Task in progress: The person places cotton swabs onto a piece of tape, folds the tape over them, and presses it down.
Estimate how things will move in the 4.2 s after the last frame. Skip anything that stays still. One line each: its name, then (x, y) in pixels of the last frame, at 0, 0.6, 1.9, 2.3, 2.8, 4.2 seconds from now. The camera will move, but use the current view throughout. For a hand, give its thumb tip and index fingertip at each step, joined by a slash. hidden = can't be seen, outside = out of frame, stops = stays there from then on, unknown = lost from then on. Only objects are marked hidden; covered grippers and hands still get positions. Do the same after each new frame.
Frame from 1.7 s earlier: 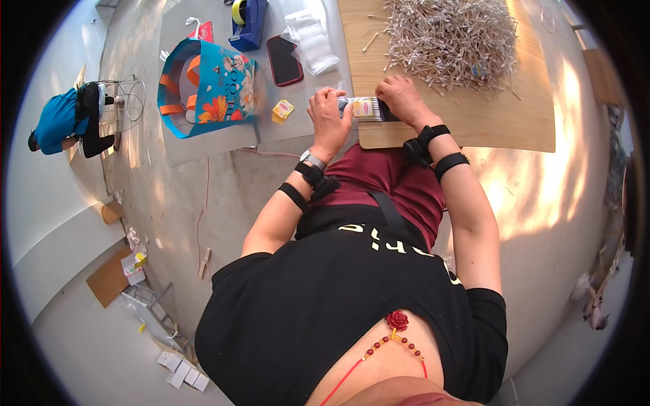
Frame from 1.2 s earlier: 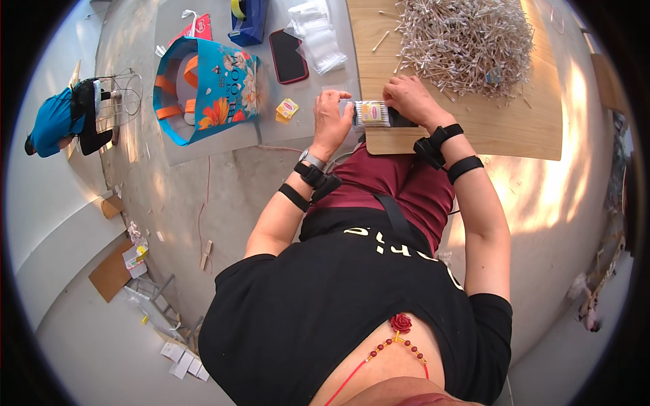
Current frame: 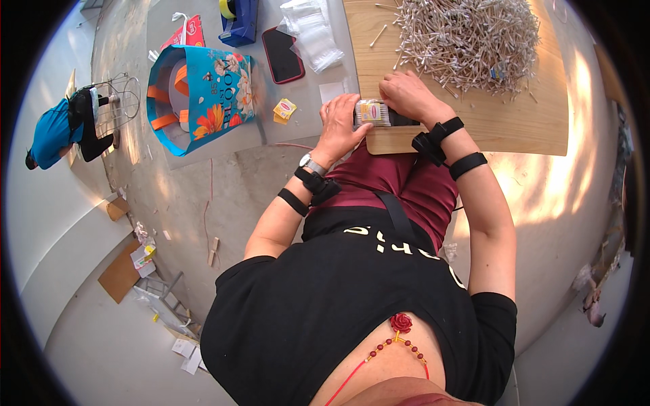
flat black card: (401, 117) (397, 117) (387, 109) (402, 114) (408, 118) (403, 105)
left hand: (369, 127)/(358, 95) (369, 126)/(357, 95) (409, 270)/(404, 196) outside outside (402, 113)/(401, 103)
right hand: (387, 100)/(387, 97) (388, 101)/(386, 97) (385, 99)/(383, 91) (409, 115)/(411, 101) (430, 134)/(436, 119) (439, 117)/(441, 109)

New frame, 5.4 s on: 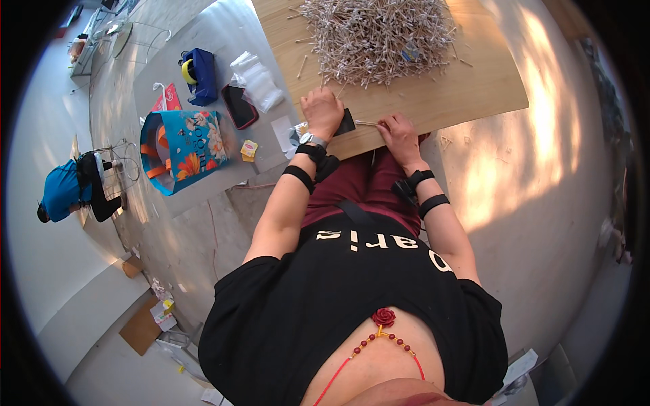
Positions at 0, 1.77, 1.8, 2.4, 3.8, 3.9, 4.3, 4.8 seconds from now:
left hand: (336, 100)/(331, 99) (356, 112)/(353, 108) (356, 112)/(353, 108) (356, 113)/(353, 108) (366, 90)/(359, 87) (364, 91)/(358, 87) (375, 94)/(374, 89) (365, 99)/(363, 97)
right hand: (380, 127)/(381, 123) (441, 86)/(446, 83) (441, 85)/(447, 83) (406, 99)/(409, 100) (396, 102)/(401, 104) (400, 102)/(405, 104) (408, 100)/(414, 100) (404, 103)/(407, 101)

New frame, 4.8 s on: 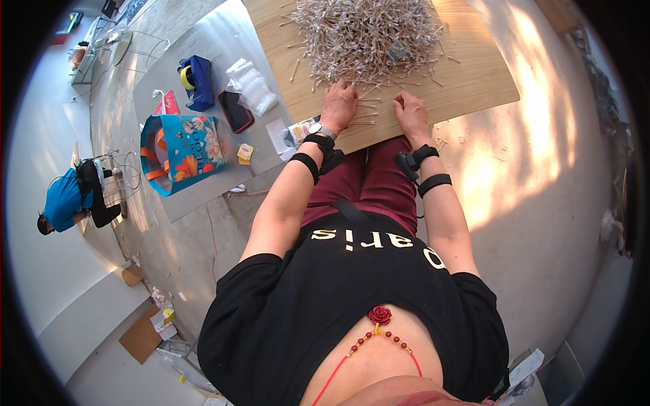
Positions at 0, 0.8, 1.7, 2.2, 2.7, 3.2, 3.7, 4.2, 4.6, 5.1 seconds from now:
left hand: (356, 100)/(355, 98) (323, 63)/(320, 65) (349, 104)/(348, 104) (366, 89)/(362, 86) (353, 99)/(346, 98) (347, 104)/(343, 102) (352, 102)/(349, 102) (357, 102)/(353, 101) (368, 86)/(360, 85) (350, 89)/(344, 90)
right hand: (395, 102)/(397, 100) (393, 103)/(396, 102) (377, 88)/(379, 84) (383, 89)/(385, 86) (372, 92)/(375, 88) (378, 88)/(380, 84) (406, 74)/(407, 71) (371, 105)/(373, 103) (370, 92)/(375, 90) (363, 92)/(371, 91)

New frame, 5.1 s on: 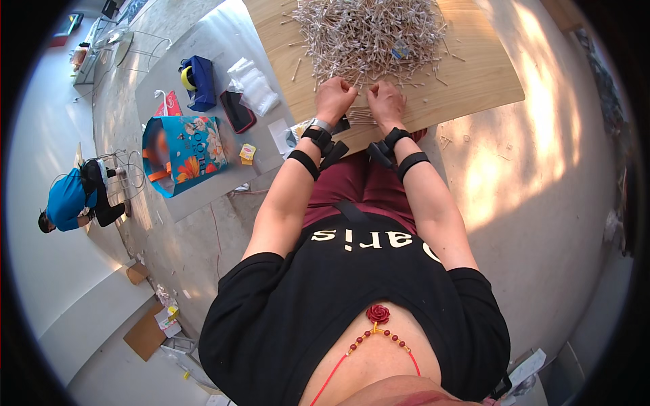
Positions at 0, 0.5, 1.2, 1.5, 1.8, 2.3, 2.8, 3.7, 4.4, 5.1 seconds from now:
left hand: (353, 88)/(346, 90) (348, 98)/(344, 97) (340, 92)/(339, 90) (348, 90)/(348, 88) (345, 89)/(347, 86) (332, 68)/(331, 67) (333, 68)/(330, 66) (362, 97)/(362, 93) (350, 90)/(345, 89) (345, 93)/(344, 89)
right hand: (366, 91)/(374, 90) (379, 93)/(383, 94) (377, 97)/(377, 93) (390, 86)/(389, 82) (392, 88)/(389, 85) (384, 88)/(387, 86) (386, 95)/(383, 91) (387, 102)/(389, 100) (387, 105)/(389, 102) (376, 100)/(375, 97)

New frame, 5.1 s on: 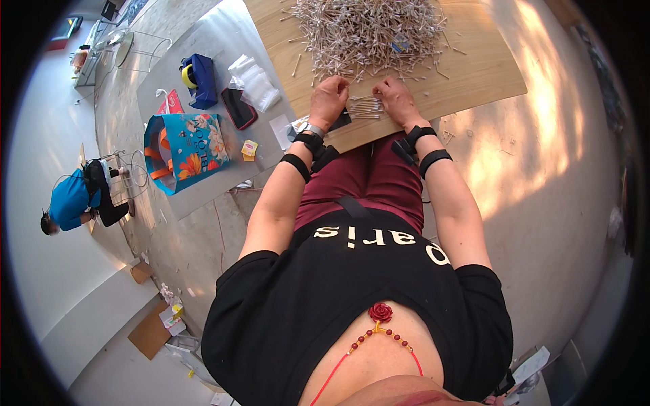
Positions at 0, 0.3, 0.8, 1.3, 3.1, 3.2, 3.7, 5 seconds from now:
left hand: (346, 88)/(345, 83) (349, 85)/(349, 82) (354, 88)/(356, 88) (358, 116)/(352, 109) (364, 123)/(340, 94) (364, 121)/(342, 94) (365, 120)/(343, 92) (366, 116)/(352, 89)
right hand: (377, 95)/(376, 91) (377, 93)/(377, 89) (387, 96)/(388, 93) (390, 106)/(392, 101) (370, 121)/(390, 94) (367, 120)/(386, 93) unknown

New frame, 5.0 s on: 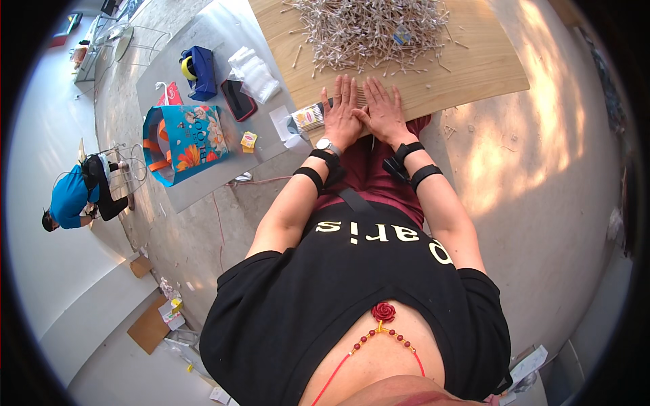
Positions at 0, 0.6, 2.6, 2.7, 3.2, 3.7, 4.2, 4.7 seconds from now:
small bunch of cotton swabs: (361, 96) (361, 97) (326, 111) (326, 111) (324, 112) (320, 112) stops
right hand: (353, 111)/(365, 81) (354, 114)/(365, 84) (332, 129)/(339, 95) (332, 129)/(340, 95) (328, 131)/(333, 98) (324, 127)/(323, 100) (324, 128)/(322, 98) (319, 129)/(311, 104)

